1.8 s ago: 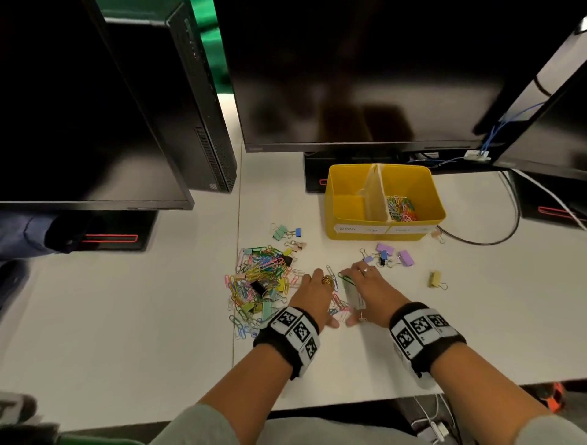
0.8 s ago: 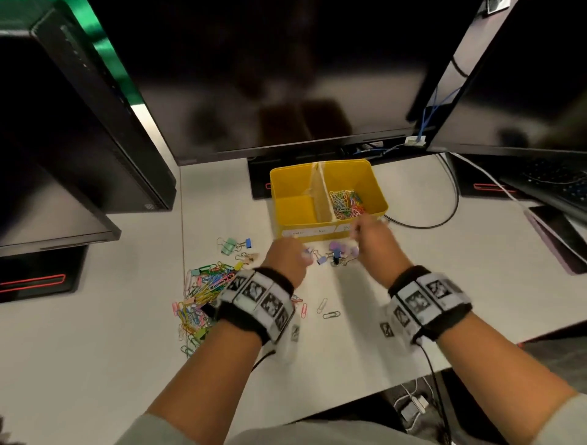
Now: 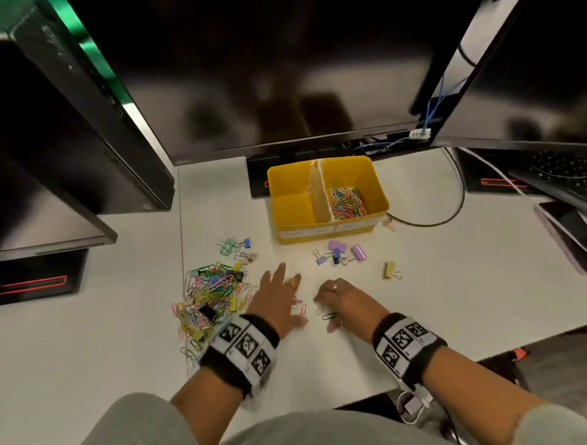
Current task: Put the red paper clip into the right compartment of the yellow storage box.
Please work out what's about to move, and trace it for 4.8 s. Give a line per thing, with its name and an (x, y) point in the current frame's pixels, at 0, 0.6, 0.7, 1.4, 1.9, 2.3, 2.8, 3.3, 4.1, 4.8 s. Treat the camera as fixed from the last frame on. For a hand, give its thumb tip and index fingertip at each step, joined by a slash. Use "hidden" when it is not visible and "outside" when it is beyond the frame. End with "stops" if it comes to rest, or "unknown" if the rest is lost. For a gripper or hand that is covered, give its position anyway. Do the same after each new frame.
red paper clip: (303, 309) (303, 309) (303, 309) (303, 309) (303, 309) (289, 303) (270, 295) (245, 302) hidden hidden
blue paper clip: hidden hidden hidden (285, 318) (270, 314) (259, 310) (246, 306) (239, 327) hidden hidden
left hand: (305, 316)/(294, 277) (264, 310)/(273, 302) (265, 311)/(270, 302) (294, 295)/(305, 295) (300, 318)/(285, 301) (275, 308)/(273, 304) (269, 301)/(262, 308) (243, 309)/(249, 311) (236, 313)/(235, 338) (246, 330)/(247, 323)
right hand: (332, 316)/(317, 300) (358, 349)/(342, 336) (355, 342)/(343, 338) (284, 304)/(273, 300) (343, 326)/(330, 321) (308, 309)/(298, 314) (329, 308)/(317, 303) (328, 313)/(315, 302) (299, 309)/(291, 308) (267, 322)/(262, 315)

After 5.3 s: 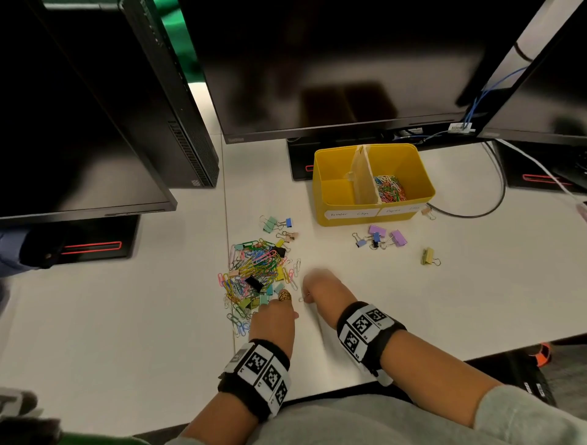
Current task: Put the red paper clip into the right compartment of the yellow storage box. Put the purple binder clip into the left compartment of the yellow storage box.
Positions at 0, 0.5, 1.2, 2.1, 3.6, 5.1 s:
left hand: (285, 308)/(282, 301) (284, 301)/(290, 296) (278, 253)/(284, 271) (290, 265)/(281, 258) (401, 173)/(394, 164) (266, 338)/(233, 288)
right hand: (315, 290)/(306, 287) (334, 271)/(320, 271) (320, 285)/(313, 285) (329, 267)/(324, 261) (391, 228)/(386, 229) (369, 193)/(371, 186)

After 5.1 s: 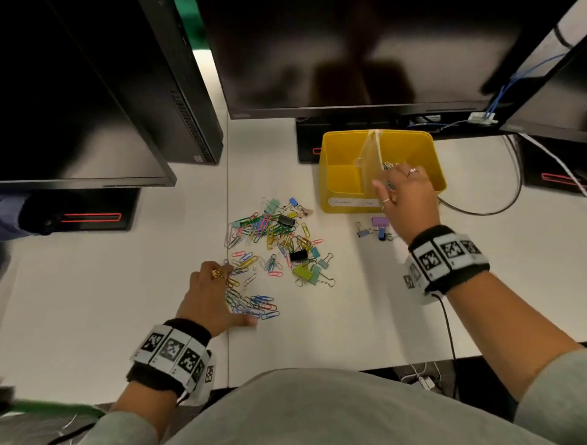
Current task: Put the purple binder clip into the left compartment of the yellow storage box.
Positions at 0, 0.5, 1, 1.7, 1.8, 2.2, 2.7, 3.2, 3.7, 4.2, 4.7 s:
black binder clip: (298, 256) (298, 256) (301, 253) (215, 257) (217, 261) (212, 262) stops
lime green binder clip: (302, 273) (303, 270) (371, 262) (381, 263) stops
large mint binder clip: (315, 275) (315, 275) (315, 275) (332, 286) (335, 288) (338, 283) stops
yellow binder clip: hidden hidden hidden hidden hidden hidden hidden (309, 249) (302, 243) (357, 245) hidden
small yellow binder clip: hidden hidden hidden (297, 271) (297, 271) (275, 262) (247, 250) (220, 238) (212, 240) (205, 243) (205, 243)
small teal binder clip: (315, 252) (315, 252) (315, 252) (319, 257) (320, 257) hidden hidden hidden hidden (343, 252) (343, 252)
bunch of colored paper clips: (252, 305) (268, 297) stops
left hand: (259, 320)/(231, 268) (274, 306)/(266, 271) (301, 252)/(298, 245) (212, 262)/(211, 255) (221, 264)/(216, 249) (305, 274)/(298, 258) (296, 273)/(302, 261) (219, 240)/(219, 231) (226, 240)/(229, 220) (279, 265)/(300, 244) (249, 306)/(251, 298)
right hand: (377, 182)/(379, 175) (310, 276)/(301, 263) (369, 271)/(368, 255) (319, 268)/(323, 255) (319, 262)/(323, 251) (326, 252)/(321, 251) (331, 251)/(326, 249) (335, 247)/(325, 240) (307, 248)/(302, 233) (359, 250)/(358, 233) (335, 256)/(324, 248)

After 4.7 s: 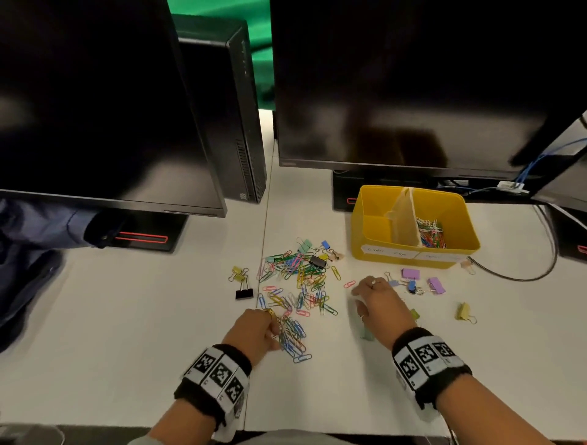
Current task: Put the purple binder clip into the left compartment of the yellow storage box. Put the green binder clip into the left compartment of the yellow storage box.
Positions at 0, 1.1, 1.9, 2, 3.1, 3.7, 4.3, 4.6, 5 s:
black binder clip: (317, 261) (317, 261) (317, 261) (317, 261) (317, 261) (340, 275) (364, 290) hidden hidden
bunch of colored paper clips: (293, 338) (316, 328) (380, 282) (412, 245) hidden hidden hidden hidden hidden
left hand: (274, 343)/(277, 335) (310, 346)/(299, 291) (297, 305)/(300, 302) (309, 295)/(308, 297) (310, 277)/(302, 267) (303, 283)/(297, 277) (308, 279)/(308, 275) (259, 265)/(263, 262) (256, 255)/(259, 248)
right hand: (364, 302)/(353, 293) (321, 366)/(320, 300) (371, 279)/(368, 283) (409, 250)/(404, 252) (350, 310)/(337, 298) (328, 261)/(312, 254) (368, 290)/(362, 281) (331, 257)/(322, 250) (318, 250)/(305, 245)

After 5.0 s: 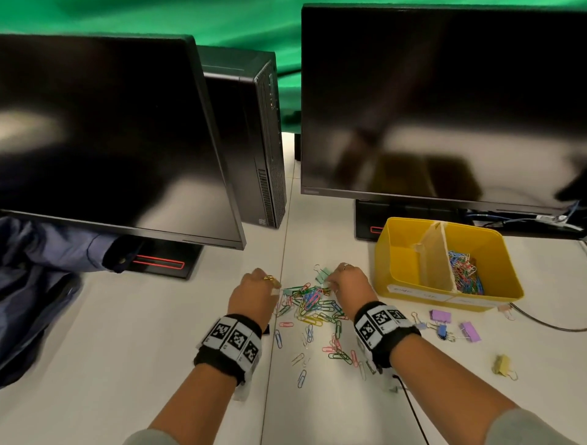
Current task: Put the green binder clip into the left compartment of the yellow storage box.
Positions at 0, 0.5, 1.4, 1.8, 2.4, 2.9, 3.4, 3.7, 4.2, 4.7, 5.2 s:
mint binder clip: (323, 276) (384, 331) hidden hidden hidden hidden (393, 338) stops
heap of colored paper clips: (314, 306) (314, 306) (316, 305) (316, 310) (322, 327) (315, 347) (316, 347) (325, 344) (316, 350) (327, 348) (330, 348)
left hand: (273, 288)/(277, 279) (290, 290)/(290, 284) (304, 300)/(301, 277) (307, 306)/(303, 290) (309, 327)/(301, 312) (294, 324)/(282, 300) (292, 360)/(291, 338) (315, 320)/(308, 298) (297, 351)/(302, 326) (301, 342)/(306, 327) (304, 339)/(309, 328)
right hand: (339, 284)/(325, 277) (398, 329)/(384, 335) (345, 292)/(331, 277) (328, 297)/(316, 286) (331, 291)/(336, 284) (341, 323)/(313, 300) (346, 340)/(330, 321) (335, 364)/(335, 321) (343, 353)/(334, 339) (370, 339)/(363, 329) (461, 268)/(471, 268)

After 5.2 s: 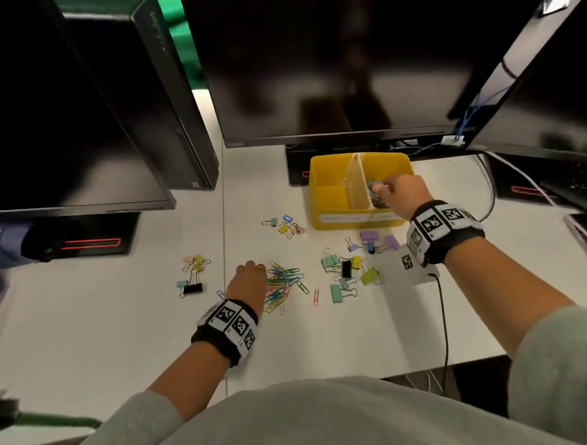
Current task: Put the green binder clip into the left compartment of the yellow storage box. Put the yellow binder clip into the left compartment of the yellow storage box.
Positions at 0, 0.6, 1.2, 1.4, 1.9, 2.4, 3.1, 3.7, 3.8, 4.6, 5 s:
heap of colored paper clips: (280, 284) (262, 287) (268, 271) (250, 256) (239, 285) (250, 281) (264, 277) (375, 190) (393, 181) (383, 192) (383, 192)
large green paper clip: hidden hidden hidden hidden (260, 242) (260, 242) (260, 242) (260, 242) (260, 242) (263, 246) (264, 280)
left hand: (254, 280)/(258, 271) (246, 275)/(244, 274) (239, 255)/(254, 262) (247, 248)/(261, 255) (247, 265)/(249, 270) (230, 279)/(214, 282) (251, 275)/(243, 279) (372, 197)/(363, 201) (395, 178)/(385, 181) (256, 223)/(264, 220) (272, 303)/(263, 265)
right hand: (375, 187)/(384, 187) (267, 309)/(268, 268) (283, 260)/(280, 255) (248, 258)/(249, 255) (268, 269)/(264, 257) (269, 298)/(269, 268) (300, 276)/(285, 268) (403, 186)/(402, 193) (405, 188)/(405, 194) (331, 273)/(313, 270) (307, 280)/(290, 260)

